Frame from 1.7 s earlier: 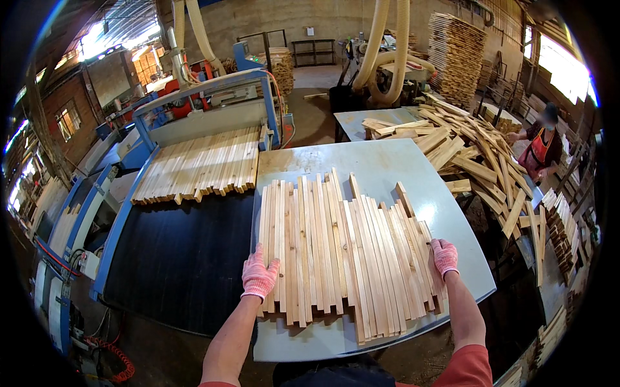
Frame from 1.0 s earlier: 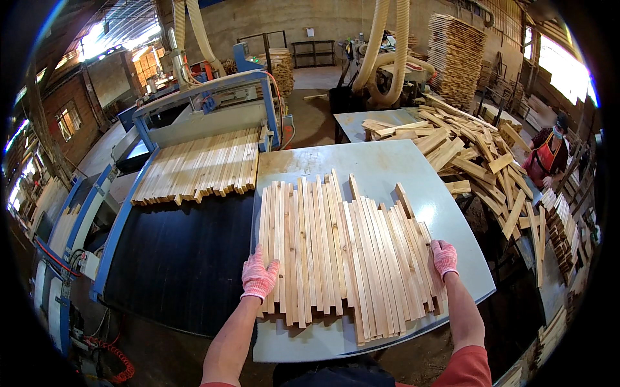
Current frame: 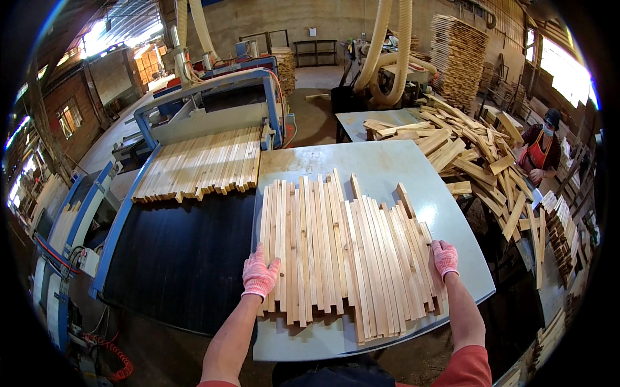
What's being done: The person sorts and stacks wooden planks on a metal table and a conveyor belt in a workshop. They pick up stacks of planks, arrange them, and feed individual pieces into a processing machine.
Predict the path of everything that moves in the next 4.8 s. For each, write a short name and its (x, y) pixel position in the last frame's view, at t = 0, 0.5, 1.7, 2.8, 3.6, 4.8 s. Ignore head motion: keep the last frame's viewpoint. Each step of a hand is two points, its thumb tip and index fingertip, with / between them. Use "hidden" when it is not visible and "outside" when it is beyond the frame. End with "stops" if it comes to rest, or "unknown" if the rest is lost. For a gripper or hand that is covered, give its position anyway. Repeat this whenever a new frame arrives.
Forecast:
batch of uneven wooden planks: (346, 253) (346, 253) (344, 257) (236, 258) (186, 247) hidden
left hand: (276, 262)/(258, 245) (277, 262)/(258, 245) (272, 262)/(257, 244) (180, 268)/(162, 259) (145, 236)/(139, 230) (476, 315)/(474, 314)
right hand: (436, 241)/(437, 244) (436, 241)/(437, 244) (431, 247)/(434, 252) (304, 263)/(319, 261) (214, 267)/(227, 266) (437, 371)/(433, 372)

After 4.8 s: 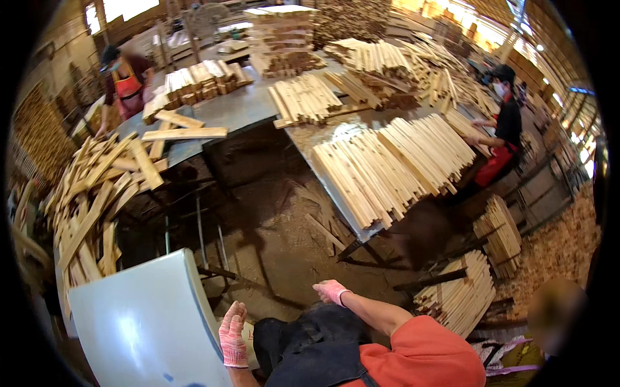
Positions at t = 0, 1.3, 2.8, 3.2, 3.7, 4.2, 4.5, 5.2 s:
batch of pale wooden planks: (366, 176) (366, 176) (346, 175) (297, 157) (182, 342) outside outside outside
left hand: (232, 316)/(234, 304) (330, 212)/(317, 217) (323, 201)/(319, 203) (289, 209)/(278, 209) (217, 376)/(216, 371) outside unknown
right hand: (314, 291)/(315, 291) (412, 200)/(424, 198) (378, 189)/(382, 183) (351, 167)/(346, 156) (217, 275)/(196, 253) outside/(176, 378) outside outside

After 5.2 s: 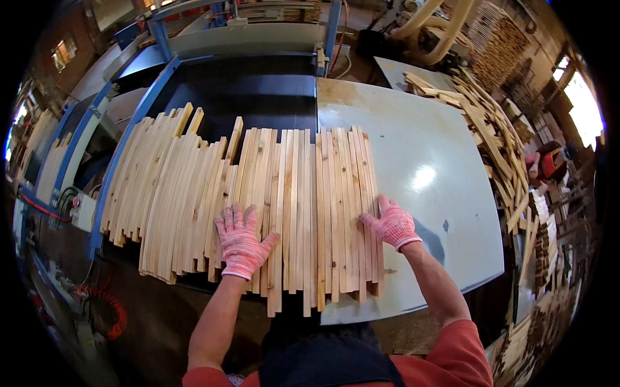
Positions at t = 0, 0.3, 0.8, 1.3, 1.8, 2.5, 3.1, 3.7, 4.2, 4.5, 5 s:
batch of uneven wooden planks: (170, 198) (170, 198) (170, 198) (172, 191) (207, 86) stops
batch of pale wooden planks: (302, 213) (301, 215) (275, 213) (282, 214) (287, 84) stops
small bundle of wooden planks: (349, 211) (347, 209) (383, 211) (373, 203) (373, 203) (375, 212) (379, 204) (373, 206) (372, 204) (369, 203) (350, 170)
single wooden plank: hidden hidden hidden (344, 208) (339, 223) (315, 95) (315, 95) (315, 95) (315, 95) (315, 95) hidden
left hand: (275, 235)/(249, 205) (280, 236)/(254, 206) (271, 236)/(250, 207) (161, 223)/(140, 202) (91, 209)/(77, 197) (179, 229)/(183, 203) (349, 269)/(352, 242) (223, 251)/(223, 236) (202, 264)/(202, 249) (173, 273)/(172, 265) (181, 300)/(186, 299)
right hand: (361, 218)/(384, 198) (322, 204)/(340, 181) (353, 199)/(364, 177) (313, 227)/(324, 208) (338, 222)/(349, 199) (359, 216)/(363, 196) (355, 212)/(360, 192) (349, 212)/(364, 189) (332, 218)/(343, 191) (323, 222)/(331, 198) (309, 218)/(328, 198)

